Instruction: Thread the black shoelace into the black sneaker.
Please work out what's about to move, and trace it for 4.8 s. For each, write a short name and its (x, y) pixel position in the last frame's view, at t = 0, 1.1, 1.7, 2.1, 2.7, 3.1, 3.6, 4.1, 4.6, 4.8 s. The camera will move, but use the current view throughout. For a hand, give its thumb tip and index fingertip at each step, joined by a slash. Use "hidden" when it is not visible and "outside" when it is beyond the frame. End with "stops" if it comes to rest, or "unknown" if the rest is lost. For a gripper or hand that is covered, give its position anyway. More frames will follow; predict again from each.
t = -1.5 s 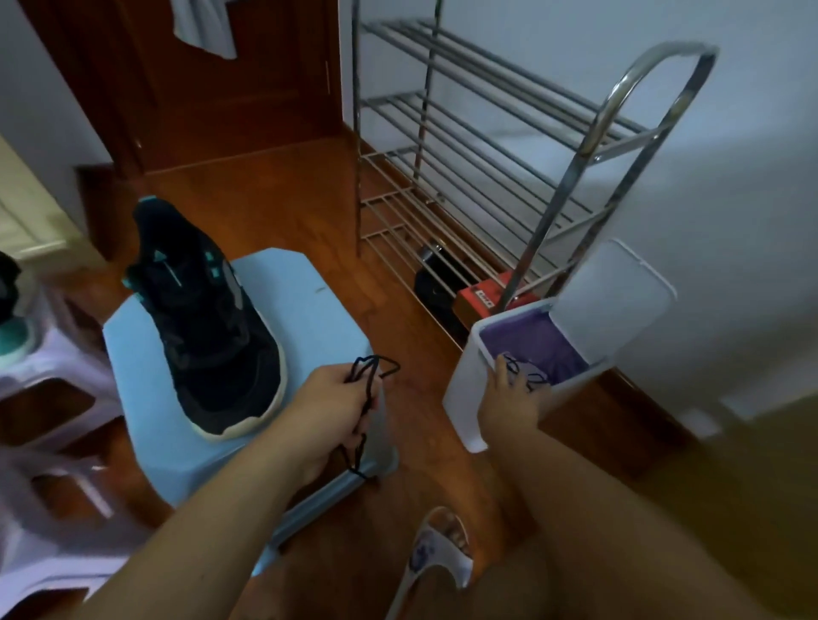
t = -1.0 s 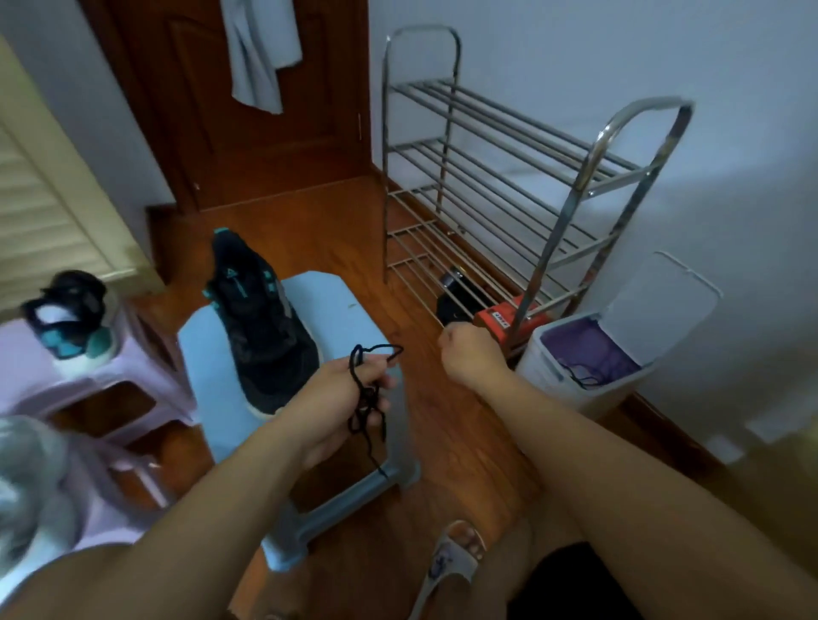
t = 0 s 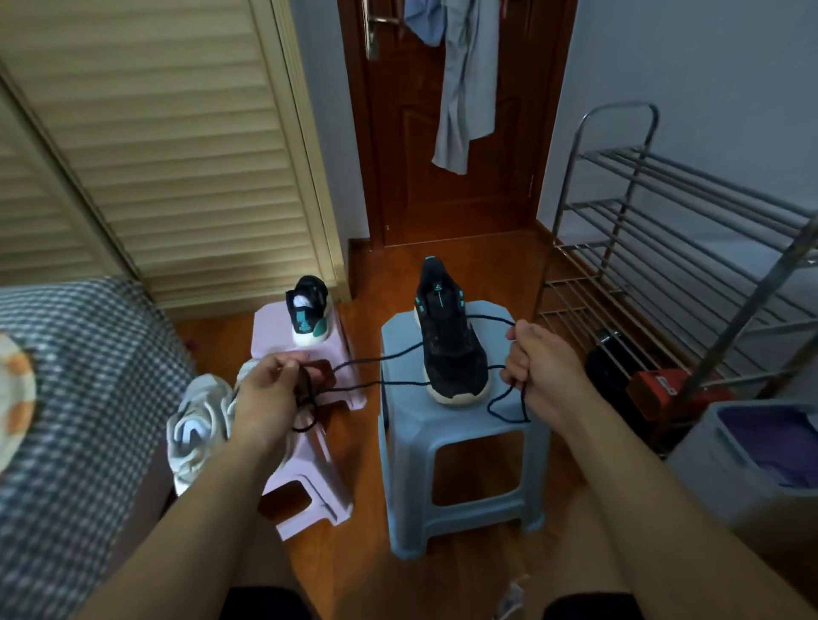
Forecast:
black shoelace: (396, 382) (430, 403) (443, 428) (444, 437) (492, 476) (490, 474) (478, 496) (477, 498) (470, 495) (467, 494)
left hand: (290, 362)/(307, 359) (332, 354)/(343, 363) (442, 424)/(439, 425) (433, 433)/(454, 428) (464, 361)/(442, 321) (447, 378)/(434, 327) stops
right hand: (517, 324)/(507, 339) (544, 383)/(552, 404) (461, 351)/(442, 358) (557, 329)/(536, 328) (483, 334)/(476, 340) (468, 360)/(467, 360) (466, 358)/(463, 363) (468, 355)/(464, 363) (457, 346)/(460, 347) (457, 343)/(455, 347)

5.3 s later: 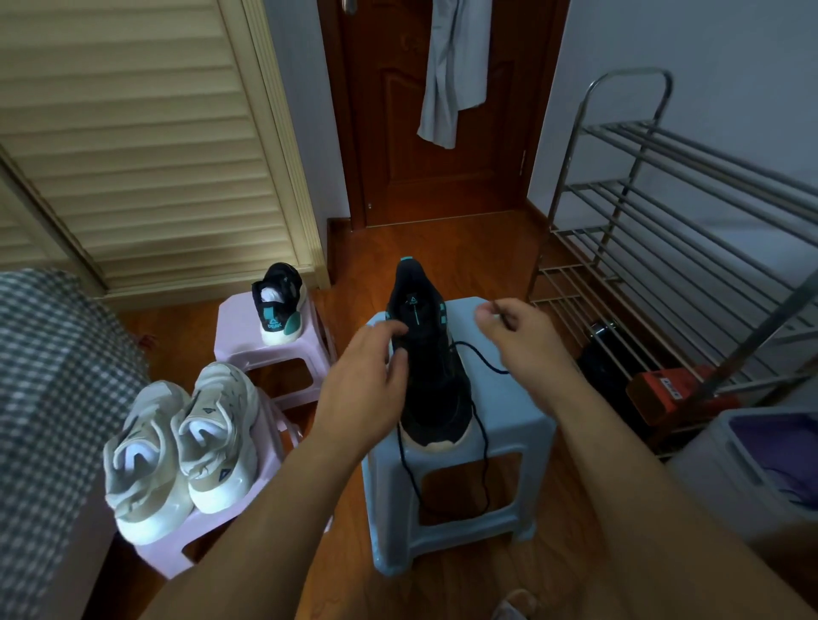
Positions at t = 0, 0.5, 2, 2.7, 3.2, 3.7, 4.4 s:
black shoelace: (479, 511) (446, 527) (421, 538) (411, 524) stops
left hand: (406, 349)/(406, 321) (376, 357)/(390, 346) (385, 376)/(387, 375) (371, 374)/(367, 361) (371, 378)/(365, 366) (370, 375)/(367, 363) (374, 368)/(371, 364)
right hand: (480, 315)/(474, 316) (420, 353)/(403, 357) (457, 372)/(452, 382) (414, 358)/(412, 357) stops

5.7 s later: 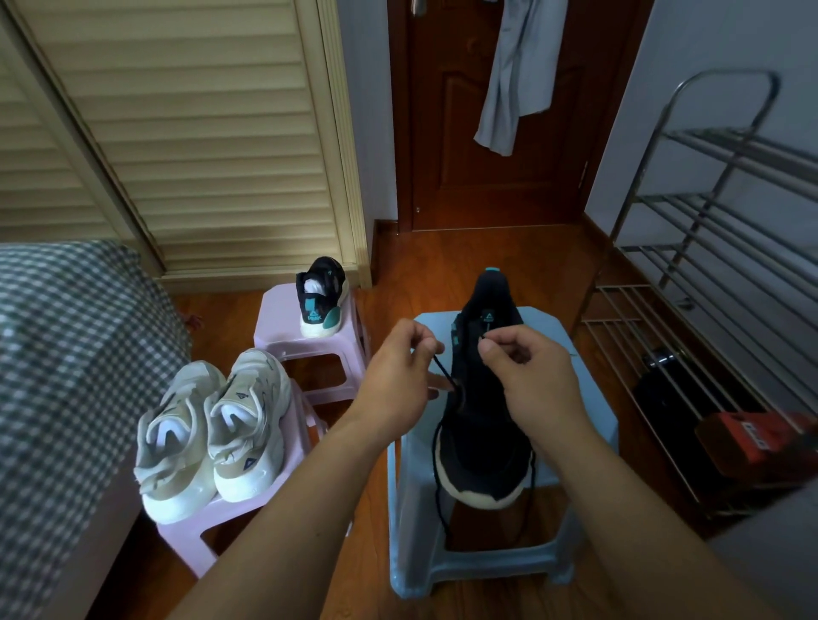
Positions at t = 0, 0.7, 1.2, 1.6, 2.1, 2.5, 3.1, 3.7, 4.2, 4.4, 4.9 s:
black shoelace: (442, 518) (448, 518) (442, 512) (546, 501) (515, 260) (493, 246) (443, 337) (420, 532) (425, 326) (423, 334) (490, 319)
black sneaker with teal accents: (483, 396) (480, 401) (480, 401) (488, 384) (498, 412) (491, 393) (489, 399) (486, 400) (445, 405) (434, 400) (424, 407)
left hand: (434, 335)/(440, 345) (464, 324)/(471, 321) (476, 385)/(475, 339) (478, 426)/(469, 345) (514, 333)/(522, 321) (499, 329)/(500, 333) (455, 439)/(434, 435) (428, 429)/(401, 409) (400, 443)/(391, 384) (391, 426)/(373, 372) (423, 423)/(395, 391)
right hand: (483, 338)/(480, 336) (468, 339)/(460, 327) (470, 340)/(469, 336) (506, 209)/(493, 207) (552, 151)/(548, 149) (523, 207)/(540, 189) (501, 428)/(525, 434) (466, 466)/(451, 467) (450, 399)/(429, 368) (450, 390)/(446, 368) (440, 366)/(446, 364)

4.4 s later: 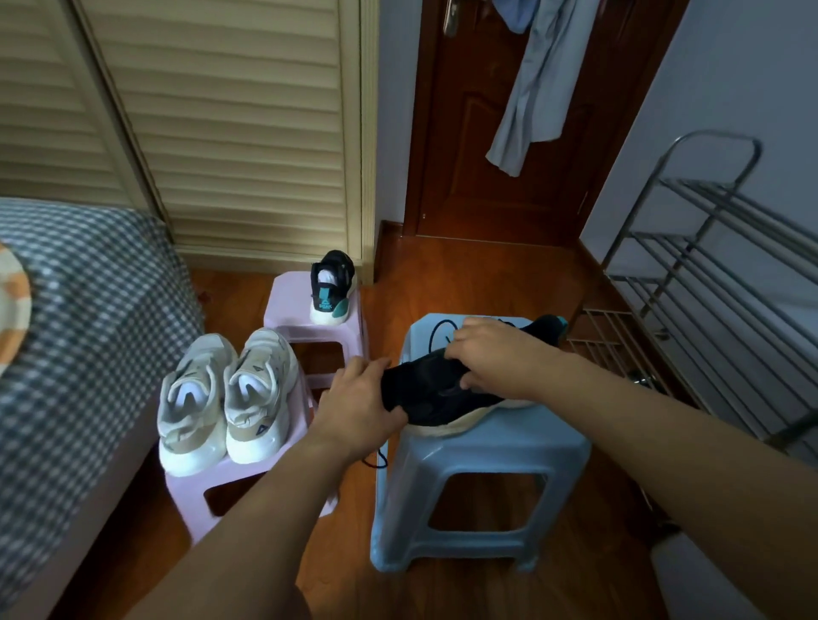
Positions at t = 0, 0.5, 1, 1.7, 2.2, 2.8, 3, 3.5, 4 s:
black shoelace: (437, 330) (496, 323) (555, 317) (560, 348) (563, 373) (526, 277) (526, 245) (554, 91) outside
black sneaker with teal accents: (454, 381) (450, 383) (475, 372) (467, 376) (477, 386) (798, 424) stops
left hand: (402, 405)/(389, 358) (431, 405)/(408, 376) (431, 406)/(411, 371) (426, 426)/(414, 359) (457, 454)/(429, 389) (557, 253)/(562, 274) (578, 124)/(596, 147) outside unknown
right hand: (456, 381)/(453, 362) (450, 358)/(455, 358) (655, 312)/(650, 300) (465, 363)/(474, 355) (500, 337)/(506, 340) (581, 215)/(551, 216) (603, 143)/(596, 139) outside unknown

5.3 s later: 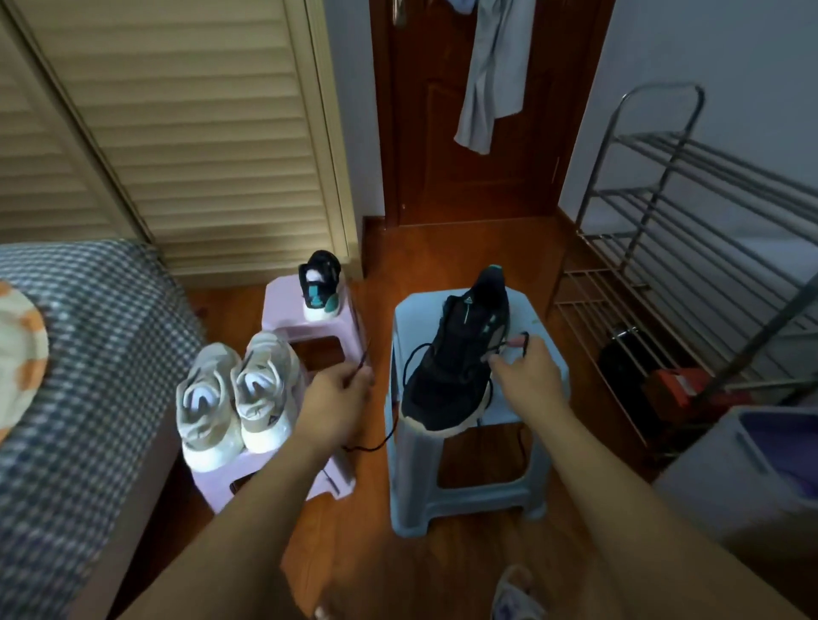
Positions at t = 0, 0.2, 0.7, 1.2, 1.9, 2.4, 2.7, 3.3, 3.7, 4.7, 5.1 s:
black shoelace: (399, 409) (414, 354) (418, 354) (406, 391) (388, 417) (386, 120) outside (385, 318) (417, 364) (423, 358) (424, 356)
black sneaker with teal accents: (460, 355) (458, 352) (452, 328) (432, 341) hidden hidden hidden hidden (457, 363) (455, 347) (456, 350)
left hand: (363, 369)/(369, 391) (417, 376)/(414, 382) (437, 385)/(431, 367) (404, 334)/(403, 327) (375, 235)/(384, 256) outside unknown
right hand: (492, 357)/(501, 353) (452, 372)/(452, 360) (423, 363)/(422, 361) (465, 356)/(459, 335) (482, 305)/(485, 327) outside outside (478, 329)/(491, 341) (439, 382)/(452, 380) (461, 356)/(483, 377) (474, 359)/(476, 368)

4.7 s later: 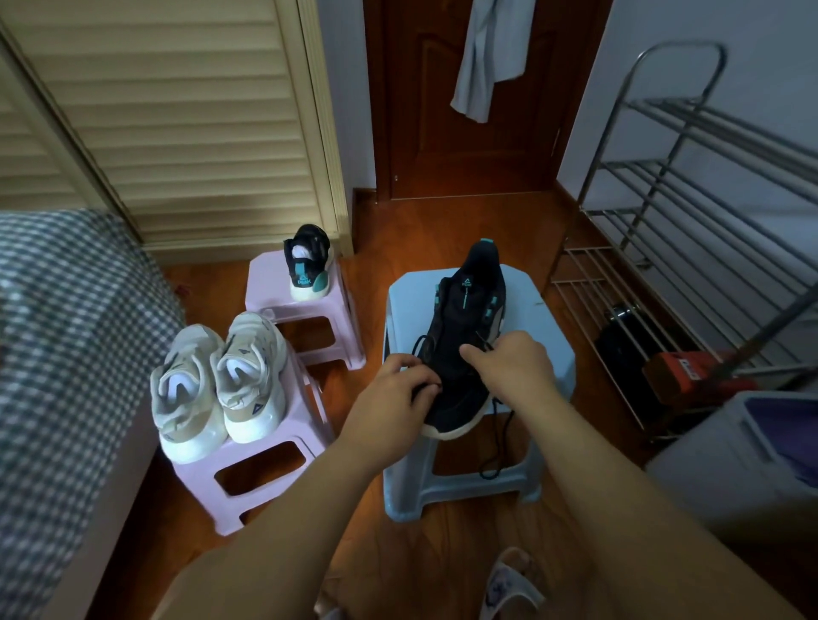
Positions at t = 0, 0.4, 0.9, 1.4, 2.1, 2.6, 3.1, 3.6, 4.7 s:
black shoelace: (421, 345) (422, 342) (400, 351) outside (399, 301) (429, 343) (421, 378) (434, 346) (397, 390)
left hand: (433, 381)/(442, 379) (435, 381)/(445, 383) (400, 202)/(415, 204) unknown
right hand: (462, 343)/(487, 366) (476, 346)/(479, 356) (526, 200)/(499, 217) unknown

